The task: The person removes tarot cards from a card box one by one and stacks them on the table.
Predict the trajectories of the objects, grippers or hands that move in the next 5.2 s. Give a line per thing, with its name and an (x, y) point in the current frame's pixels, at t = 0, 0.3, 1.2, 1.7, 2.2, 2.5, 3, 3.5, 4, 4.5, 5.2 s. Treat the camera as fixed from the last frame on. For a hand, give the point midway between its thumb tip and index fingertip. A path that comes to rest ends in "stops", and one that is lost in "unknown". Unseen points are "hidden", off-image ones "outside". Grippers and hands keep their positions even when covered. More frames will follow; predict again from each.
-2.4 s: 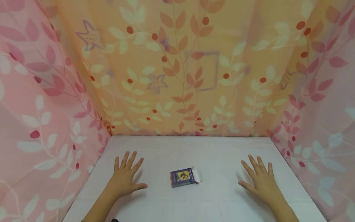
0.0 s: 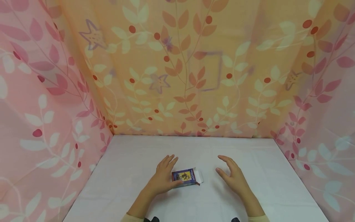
left hand: (180, 171) (184, 174) (184, 179) (184, 179) (182, 178) (182, 177) (181, 178) (181, 179) stops
right hand: (217, 164) (215, 164) (210, 167) (209, 168) (205, 169) (201, 170) (197, 172) (194, 176) (192, 177) stops

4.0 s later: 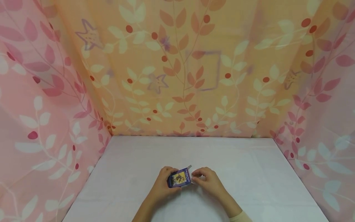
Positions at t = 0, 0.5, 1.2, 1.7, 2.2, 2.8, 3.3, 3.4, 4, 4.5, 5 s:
multicolored tarot card: hidden hidden hidden (191, 176) (191, 174) (192, 172) (196, 168) (197, 167) (206, 163) (211, 161) (215, 160)
right hand: (191, 178) (190, 180) (190, 180) (192, 178) (194, 174) (198, 170) (206, 164) (208, 162) (215, 156) (218, 152) (220, 150)

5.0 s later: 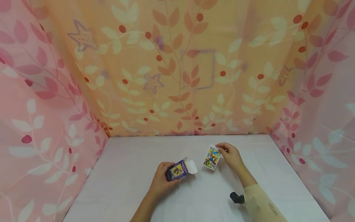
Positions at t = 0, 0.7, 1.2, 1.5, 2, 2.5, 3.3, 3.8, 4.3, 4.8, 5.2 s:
right hand: (217, 148) (213, 147) (212, 147) (210, 148) (209, 149) (210, 147) (206, 156) (202, 161) (198, 163) (193, 167) (190, 170)

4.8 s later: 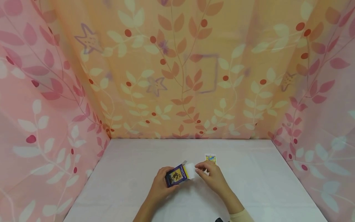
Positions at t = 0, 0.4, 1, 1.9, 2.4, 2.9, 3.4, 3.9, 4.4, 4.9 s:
right hand: (195, 170) (192, 173) (189, 176) (188, 178) (188, 178) (190, 177) (191, 175) (193, 172) (195, 171) (198, 168)

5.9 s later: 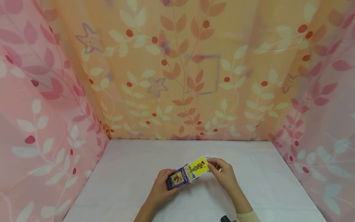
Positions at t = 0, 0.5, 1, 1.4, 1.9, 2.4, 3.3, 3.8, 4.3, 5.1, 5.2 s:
yellow tarot card with a standing figure: (198, 168) (202, 165) (206, 164) (211, 160) (212, 159) (212, 159) (212, 161) (212, 163) stops
right hand: (207, 164) (213, 161) (217, 158) (221, 155) (220, 151) (216, 149) (215, 152) (214, 153) stops

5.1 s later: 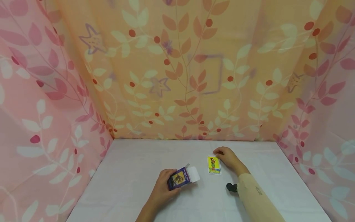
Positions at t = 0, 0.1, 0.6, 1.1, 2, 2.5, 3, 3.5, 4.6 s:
right hand: (214, 155) (215, 154) (213, 154) (209, 159) (201, 169) (195, 174) (192, 178) (189, 179) (192, 178)

